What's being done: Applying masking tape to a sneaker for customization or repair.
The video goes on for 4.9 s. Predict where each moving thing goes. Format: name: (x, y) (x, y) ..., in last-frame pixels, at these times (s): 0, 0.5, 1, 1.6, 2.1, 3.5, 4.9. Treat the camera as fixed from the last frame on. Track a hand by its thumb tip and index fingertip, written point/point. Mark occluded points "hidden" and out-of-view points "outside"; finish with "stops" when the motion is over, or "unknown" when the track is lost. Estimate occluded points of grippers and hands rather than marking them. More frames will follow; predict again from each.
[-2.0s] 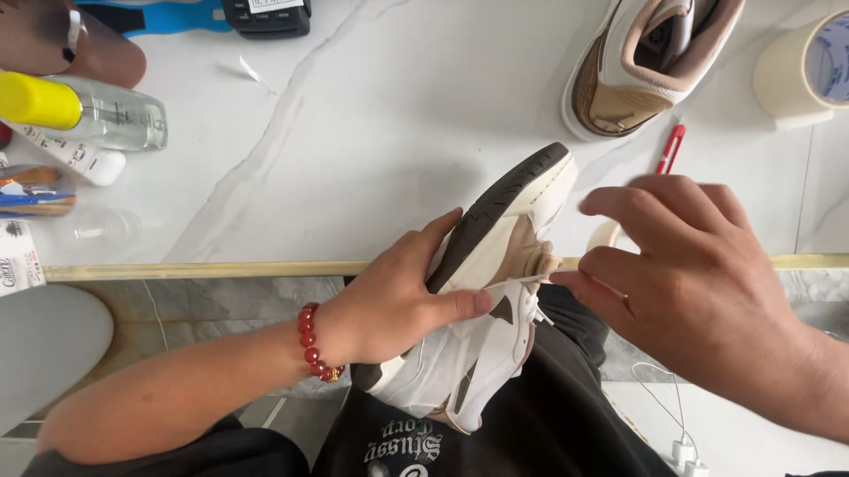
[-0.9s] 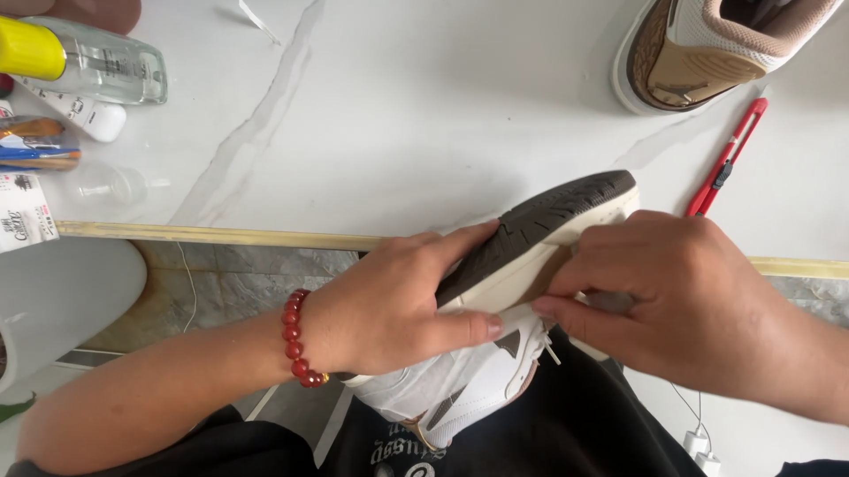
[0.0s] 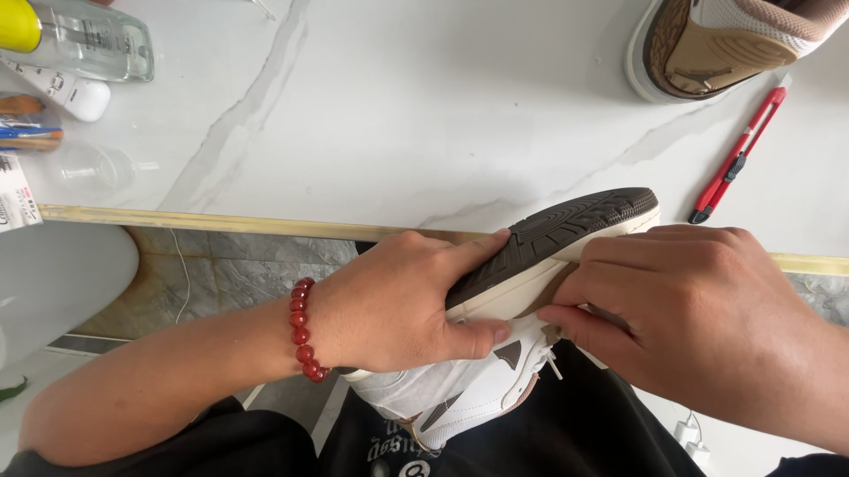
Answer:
white and tan sneaker: (501, 309) (499, 310) (480, 324) (498, 323) (497, 315) (497, 301) (466, 224)
narrow masking tape roll: (608, 318) (602, 315) (602, 318) (582, 284) (595, 282) (601, 257) (577, 230)
left hand: (506, 336)/(499, 232) (504, 321)/(499, 239) (480, 291)/(453, 297) (474, 286)/(424, 282) (443, 297)/(455, 232) (439, 347)/(467, 260) (426, 235)/(426, 217)
right hand: (558, 323)/(585, 313) (553, 300)/(579, 288) (532, 269)/(544, 280) (532, 279)/(559, 274) (546, 290)/(574, 286) (572, 279)/(569, 254) (542, 237)/(537, 207)

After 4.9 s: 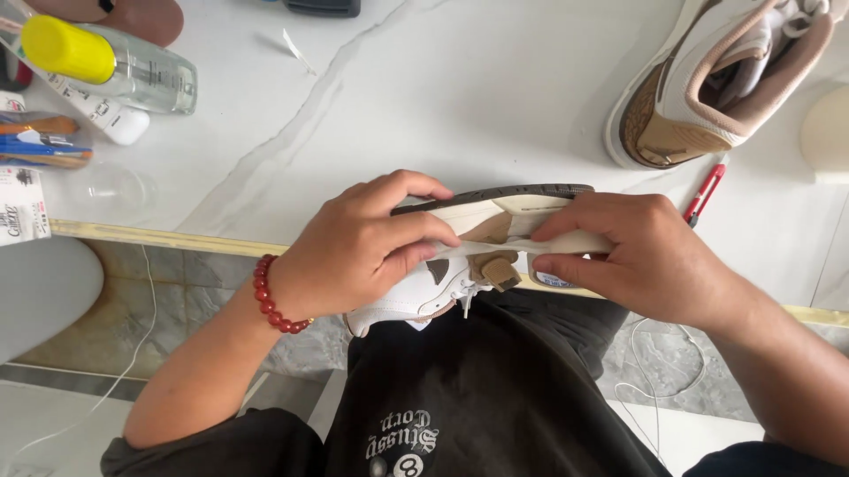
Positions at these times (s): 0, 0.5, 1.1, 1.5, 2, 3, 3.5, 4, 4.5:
white and tan sneaker: (467, 252) (459, 245) (460, 251) (450, 265) stops
narrow masking tape roll: (570, 260) (574, 267) (579, 266) (589, 269) (592, 270) (616, 260) (619, 261) (625, 263) (630, 262)
red utility knife: (704, 193) (704, 193) (704, 193) (704, 193) (698, 275) (519, 336) (518, 324) (521, 333) (540, 345)
left hand: (442, 255)/(445, 240) (416, 256)/(426, 218) (515, 271)/(534, 238) (566, 270)/(561, 238) (581, 247)/(599, 218) (571, 255)/(586, 220) (572, 256)/(586, 222) (577, 256)/(588, 225) (582, 258)/(595, 220)
right hand: (541, 264)/(538, 239) (542, 250)/(542, 238) (549, 250)/(543, 234) (640, 233)/(661, 209) (716, 274)/(700, 251) (488, 292)/(516, 298) (499, 278)/(511, 285) (499, 284)/(514, 295) (512, 292)/(528, 308)

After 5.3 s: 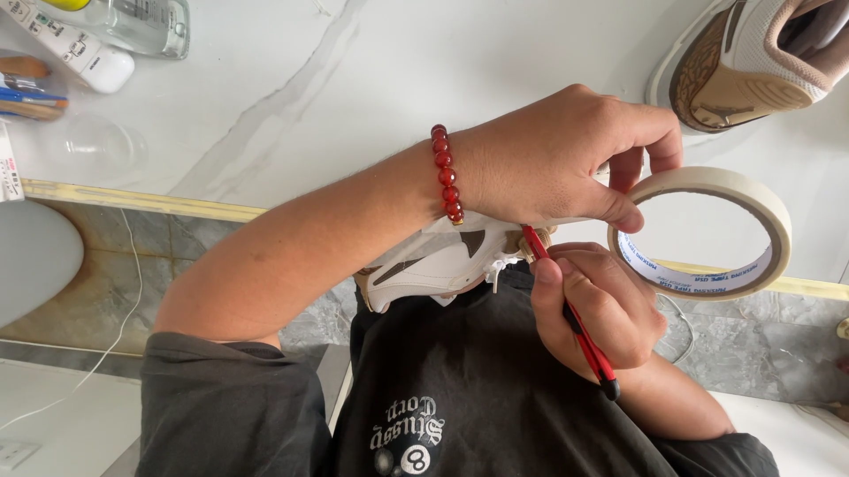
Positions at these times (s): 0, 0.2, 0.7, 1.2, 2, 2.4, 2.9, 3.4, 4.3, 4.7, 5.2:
white and tan sneaker: (471, 238) (471, 238) (471, 238) (471, 238) (471, 238) (471, 238) (471, 238) (471, 238) (496, 218) (493, 220) (485, 224)
narrow masking tape roll: (699, 233) (701, 233) (707, 233) (711, 223) (671, 198) (678, 200) (697, 181) (756, 33) (416, 34) (448, 30) (394, 7)
red utility knife: (570, 313) (573, 312) (579, 317) (594, 322) (568, 314) (572, 321) (595, 341) (628, 289) (597, 216) (601, 203) (595, 208)
left hand: (640, 230)/(658, 188) (642, 230)/(659, 188) (644, 233)/(665, 189) (661, 205)/(766, 164) (599, 220)/(716, 171) (603, 224)/(714, 185) (622, 219)/(717, 176) (623, 188)/(678, 136) (459, 199)/(481, 173) (470, 218)/(488, 163) (453, 218)/(451, 126)
right hand: (543, 253)/(559, 272) (546, 253)/(562, 271) (551, 258)/(568, 285) (569, 264)/(596, 279) (546, 251)/(561, 264) (549, 252)/(564, 275) (559, 276)/(577, 301) (578, 249)/(611, 255) (509, 200)/(573, 187) (503, 208)/(580, 177) (519, 198)/(573, 174)

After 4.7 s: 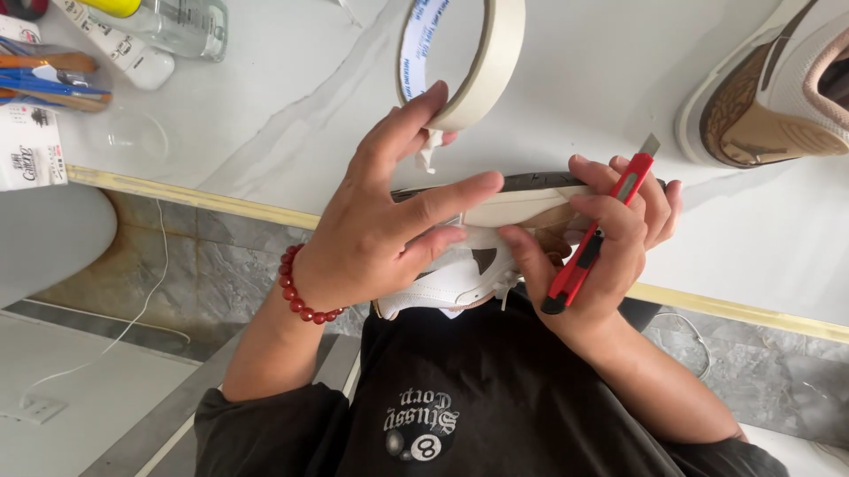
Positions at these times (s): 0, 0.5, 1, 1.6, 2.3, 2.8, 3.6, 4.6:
white and tan sneaker: (497, 236) (488, 242) (490, 240) (482, 229) stops
narrow masking tape roll: (460, 56) (410, 34) (441, 49) (412, 49) (424, 119) (407, 12) outside outside
red utility knife: (600, 231) (594, 232) (581, 233) (658, 237) (662, 299) (676, 170) (612, 49) (596, 46)
left hand: (473, 234)/(491, 185) (457, 233)/(456, 150) (480, 235)/(474, 142) (443, 278)/(356, 121) (471, 232)/(298, 157) (448, 81)/(462, 28) (489, 23)/(530, 3) (482, 34)/(506, 15)
right hand: (506, 227)/(582, 202) (524, 218)/(576, 199) (492, 226)/(564, 200) (556, 226)/(628, 196) (562, 253)/(616, 254) (592, 156)/(619, 148) (556, 53)/(556, 49) (547, 63)/(556, 41)

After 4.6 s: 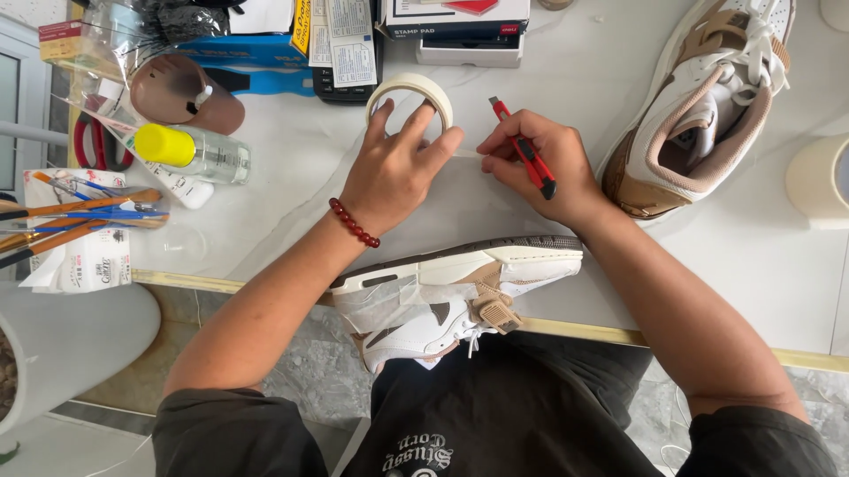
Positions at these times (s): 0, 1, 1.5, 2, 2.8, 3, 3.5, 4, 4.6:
narrow masking tape roll: (409, 113) (410, 154) (425, 150) (420, 157) hidden hidden hidden hidden hidden
red utility knife: (524, 148) (517, 158) (523, 153) (523, 158) (534, 163) (519, 161) (542, 160) (539, 157) (546, 164)
left hand: (437, 148)/(452, 135) (430, 184)/(439, 162) (434, 170)/(445, 147) (426, 152)/(424, 148) (446, 196)/(428, 190) (443, 197)/(429, 185) (443, 203)/(430, 188) (438, 208)/(423, 191) (418, 195)/(419, 186)
right hand: (489, 163)/(493, 148) (496, 158)/(496, 147) (503, 156)/(503, 148) (507, 155)/(507, 150) (508, 158)/(502, 152) (493, 160)/(506, 159) (504, 138)/(506, 134) (508, 141)/(511, 142) (530, 146)/(504, 148)

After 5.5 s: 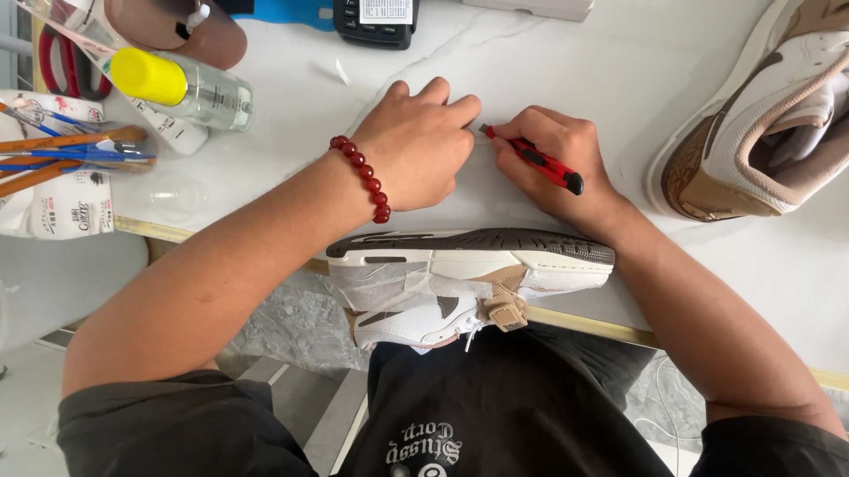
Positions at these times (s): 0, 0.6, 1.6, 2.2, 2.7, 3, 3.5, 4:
red utility knife: (533, 158) (545, 150) (536, 170) (561, 159) (527, 127) (519, 130) stops
right hand: (498, 142)/(504, 141) (504, 141)/(513, 139) (503, 154)/(510, 159) (513, 137)/(530, 128) (498, 137)/(495, 145) (482, 142)/(495, 151) stops

